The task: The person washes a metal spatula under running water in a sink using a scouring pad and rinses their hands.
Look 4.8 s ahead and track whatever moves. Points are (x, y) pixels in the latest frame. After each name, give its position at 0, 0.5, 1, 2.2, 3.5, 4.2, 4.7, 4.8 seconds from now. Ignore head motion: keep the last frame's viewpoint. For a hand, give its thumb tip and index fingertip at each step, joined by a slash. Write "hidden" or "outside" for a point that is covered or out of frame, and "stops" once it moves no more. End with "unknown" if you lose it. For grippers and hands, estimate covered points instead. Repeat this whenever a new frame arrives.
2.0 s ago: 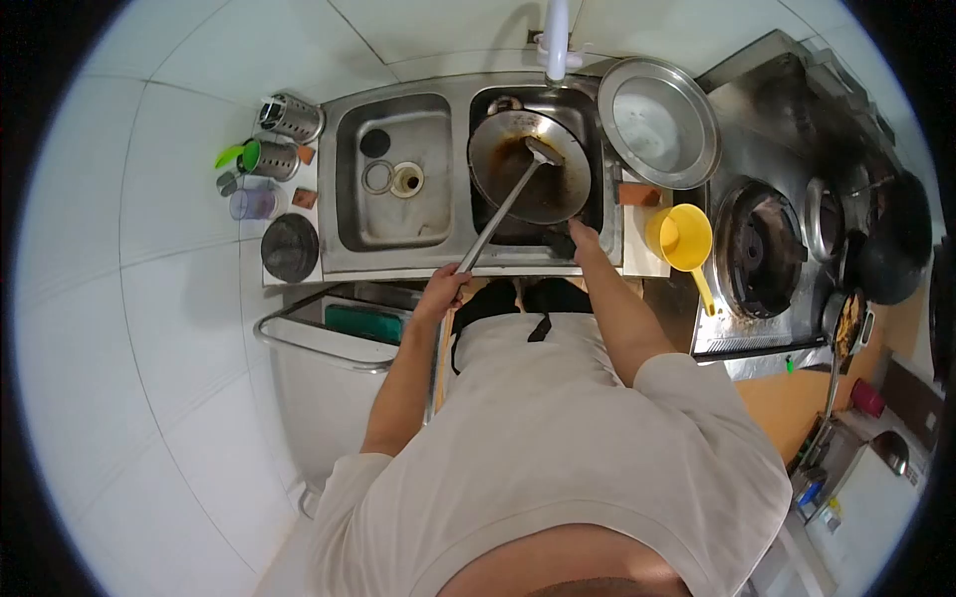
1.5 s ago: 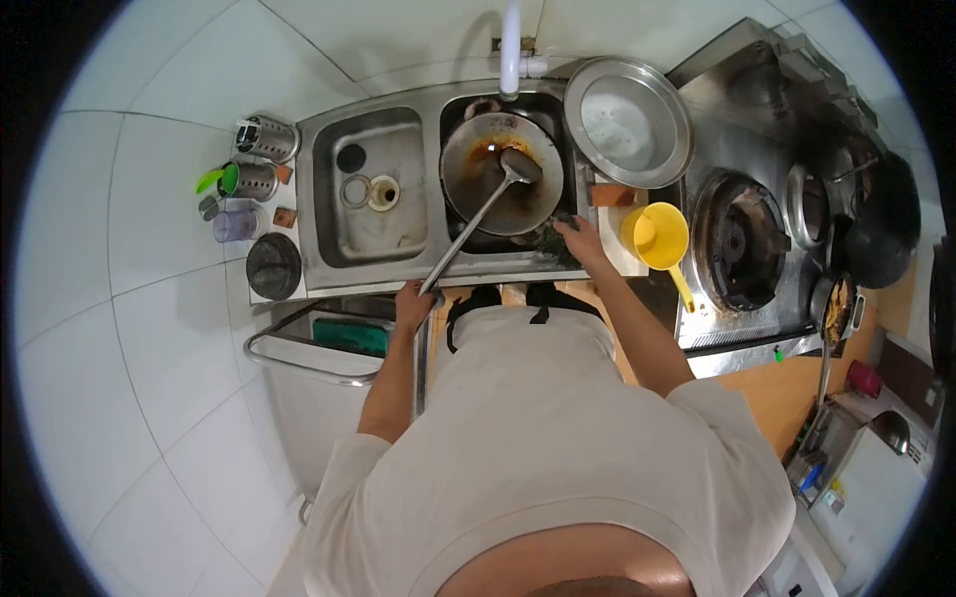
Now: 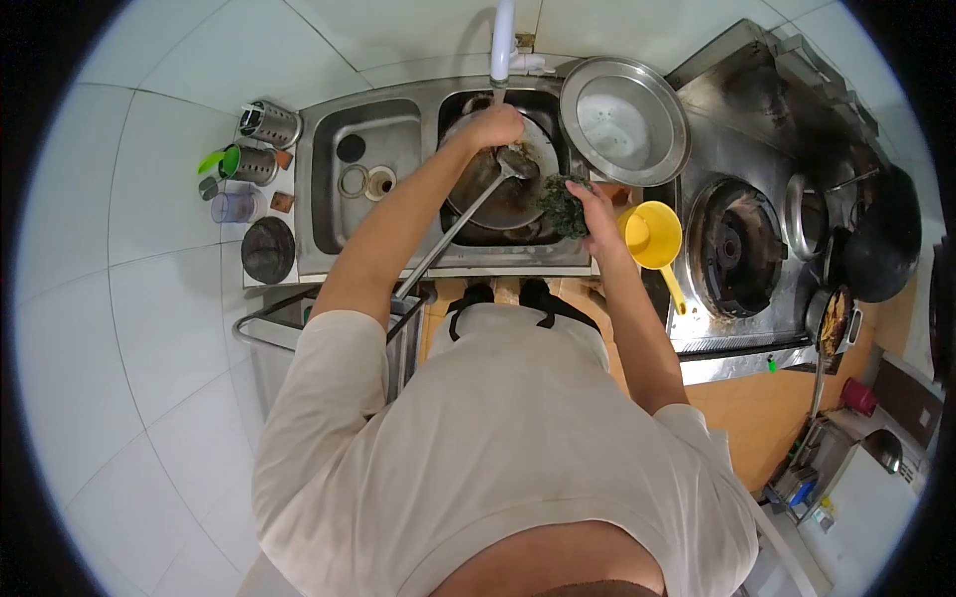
dark green scouring pad: (563, 206) (577, 218) (580, 222) (587, 237) (591, 239) (569, 220) (481, 129) (479, 130)
left hand: (514, 128)/(514, 128) (520, 119)/(514, 115) (534, 86)/(539, 90) (522, 137)/(516, 145) (491, 139)/(487, 138) (515, 121)/(523, 117) (459, 201)/(463, 197) (455, 210)/(461, 205)
right hand: (571, 187)/(579, 184) (587, 198)/(595, 194) (589, 202)/(597, 196) (596, 219)/(607, 211) (599, 222)/(610, 212) (573, 200)/(578, 184) (470, 121)/(488, 98) (462, 114)/(486, 92)

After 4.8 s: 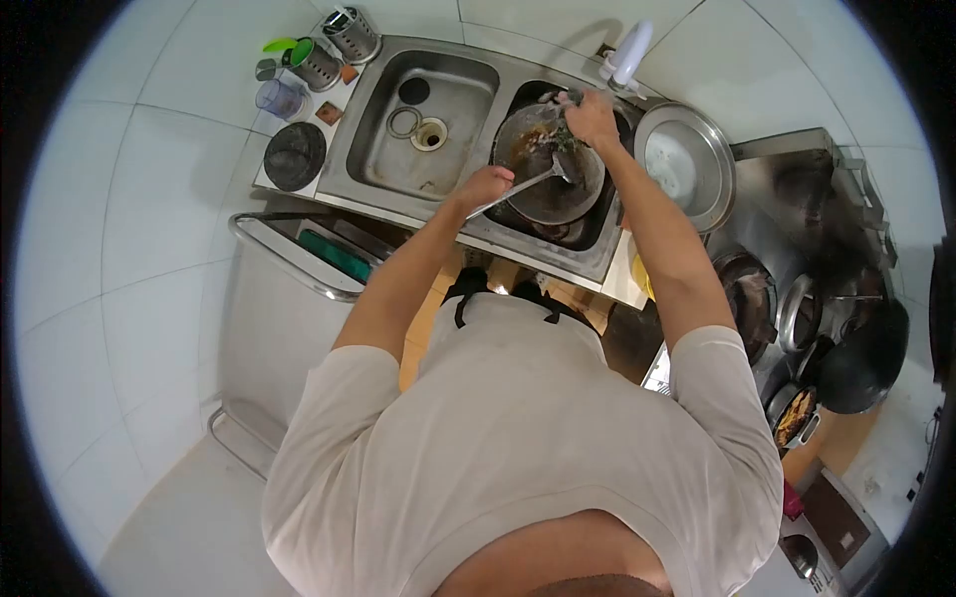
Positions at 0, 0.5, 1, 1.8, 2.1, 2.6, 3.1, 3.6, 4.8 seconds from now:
long-handled metal spatula: (505, 196) (503, 193) (533, 178) (524, 187) (525, 184) (515, 193) (523, 148) (586, 128) (641, 147)
dark green scouring pad: (566, 119) (567, 125) (581, 123) (575, 174) (648, 150) (666, 173) stops
left hand: (507, 182)/(513, 181) (507, 175)/(510, 167) (571, 116)/(562, 106) (514, 183)/(511, 173) (496, 204)/(490, 186) (471, 229)/(469, 215) (497, 151)/(507, 136) (594, 121)/(598, 109) (570, 145)/(580, 137)
right hand: (558, 98)/(583, 90) (570, 116)/(579, 102) (601, 96)/(582, 95) (571, 154)/(581, 150) (637, 144)/(661, 138) (638, 136)/(644, 125) (570, 124)/(577, 133) (579, 132)/(582, 119) (701, 170)/(701, 175)

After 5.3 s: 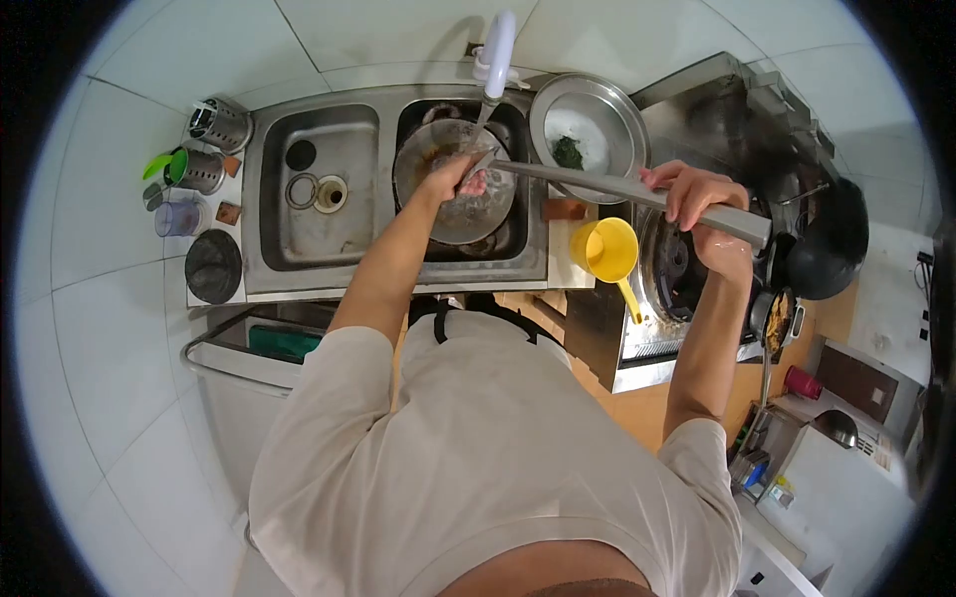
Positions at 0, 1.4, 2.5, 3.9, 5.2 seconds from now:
long-handled metal spatula: (583, 179) (567, 206) (568, 206) (608, 274) (582, 272)
left hand: (482, 149)/(488, 165) (478, 138)/(466, 144) (482, 123)/(487, 118) (457, 89)/(484, 88) (459, 190)/(463, 183)
right hand: (677, 216)/(694, 228) (620, 205)/(617, 201) (605, 215)/(604, 212) (657, 275)/(659, 271) (638, 277)/(642, 273)

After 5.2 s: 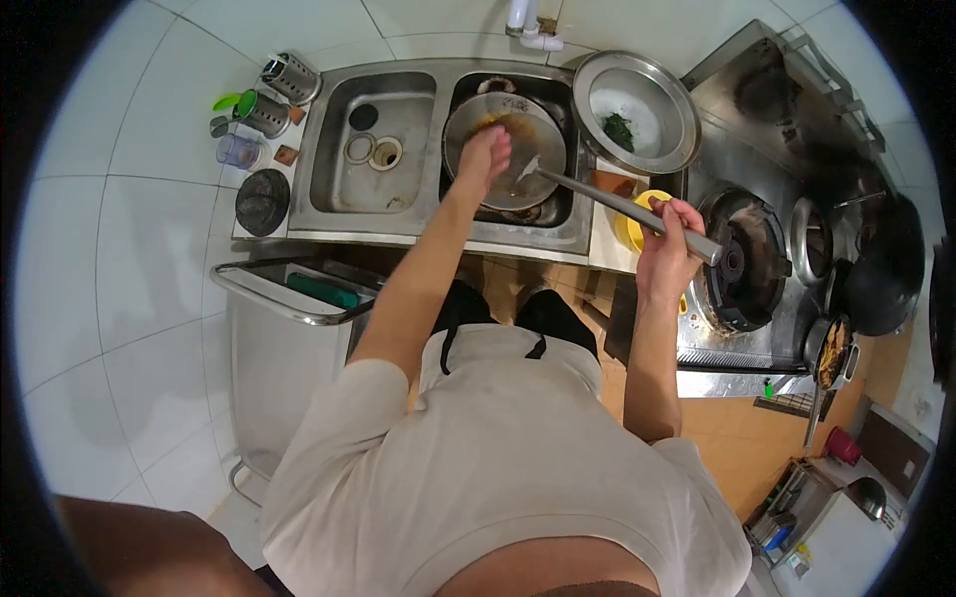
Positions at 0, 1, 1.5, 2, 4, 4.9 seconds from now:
left hand: (494, 132)/(502, 132) (494, 43)/(520, 44) (501, 46)/(519, 47) (501, 48)/(519, 46) (491, 14)/(510, 18) (495, 34)/(509, 36)
right hand: (668, 209)/(674, 205) (667, 221)/(672, 218) (663, 224)/(668, 220) (665, 229)/(671, 224) (672, 216)/(676, 214) (672, 220)/(678, 217)

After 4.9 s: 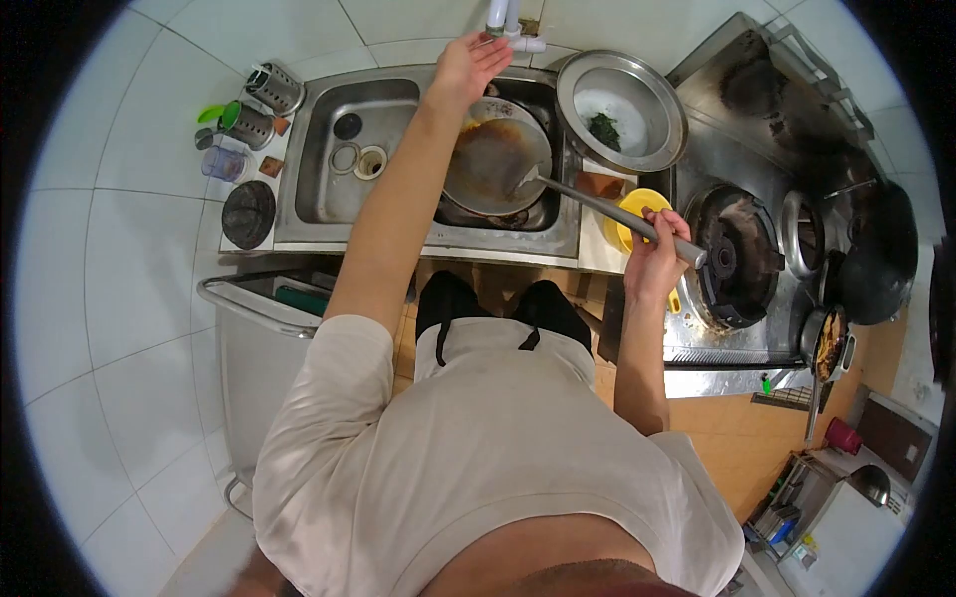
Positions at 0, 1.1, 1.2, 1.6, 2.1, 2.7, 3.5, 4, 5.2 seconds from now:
long-handled metal spatula: (600, 206) (600, 209) (601, 208) (601, 208) (598, 207) (606, 204) (607, 196) (609, 191) (633, 196)
left hand: (476, 36)/(490, 38) (468, 130)/(467, 105) (472, 138)/(470, 103) (502, 122)/(505, 107) (489, 127)/(492, 114) (487, 106)/(488, 92) (482, 98)/(485, 85) (490, 111)/(489, 95) (467, 163)/(481, 169)
right hand: (662, 218)/(667, 214) (660, 217)/(666, 215) (660, 217)/(665, 215) (658, 217)/(664, 215) (656, 216)/(662, 214) (660, 212)/(666, 210) (662, 204)/(668, 202) (668, 200)/(674, 198) (755, 255)/(760, 248)

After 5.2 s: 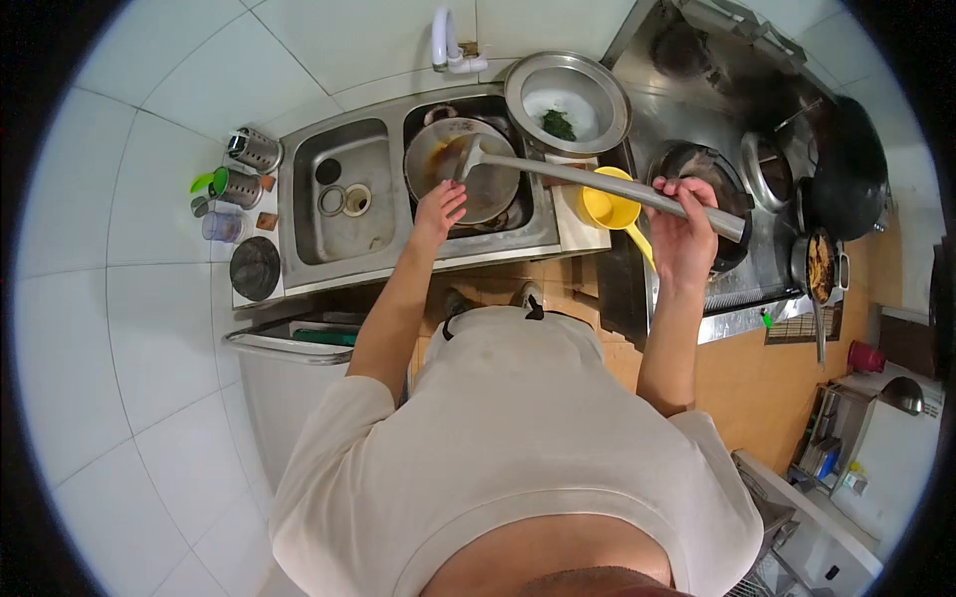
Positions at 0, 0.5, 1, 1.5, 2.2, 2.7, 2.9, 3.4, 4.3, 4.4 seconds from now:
long-handled metal spatula: (575, 175) (575, 176) (564, 177) (565, 184) (567, 188) (573, 192) (574, 192) (573, 196) (582, 192) (583, 190)
left hand: (444, 182)/(456, 184) (443, 184)/(454, 186) (439, 193)/(453, 192) (437, 198)/(451, 196) (439, 204)/(450, 204) (439, 202)/(451, 203) (438, 202)/(451, 203) (434, 203)/(448, 206) (431, 195)/(447, 196) (435, 194)/(448, 195)
right hand: (686, 193)/(688, 186) (662, 193)/(661, 181) (653, 187)/(652, 176) (659, 187)/(657, 176) (660, 187)/(658, 175) (667, 193)/(664, 182) (667, 194)/(663, 180) (667, 199)/(663, 178) (690, 207)/(684, 188) (691, 203)/(683, 187)

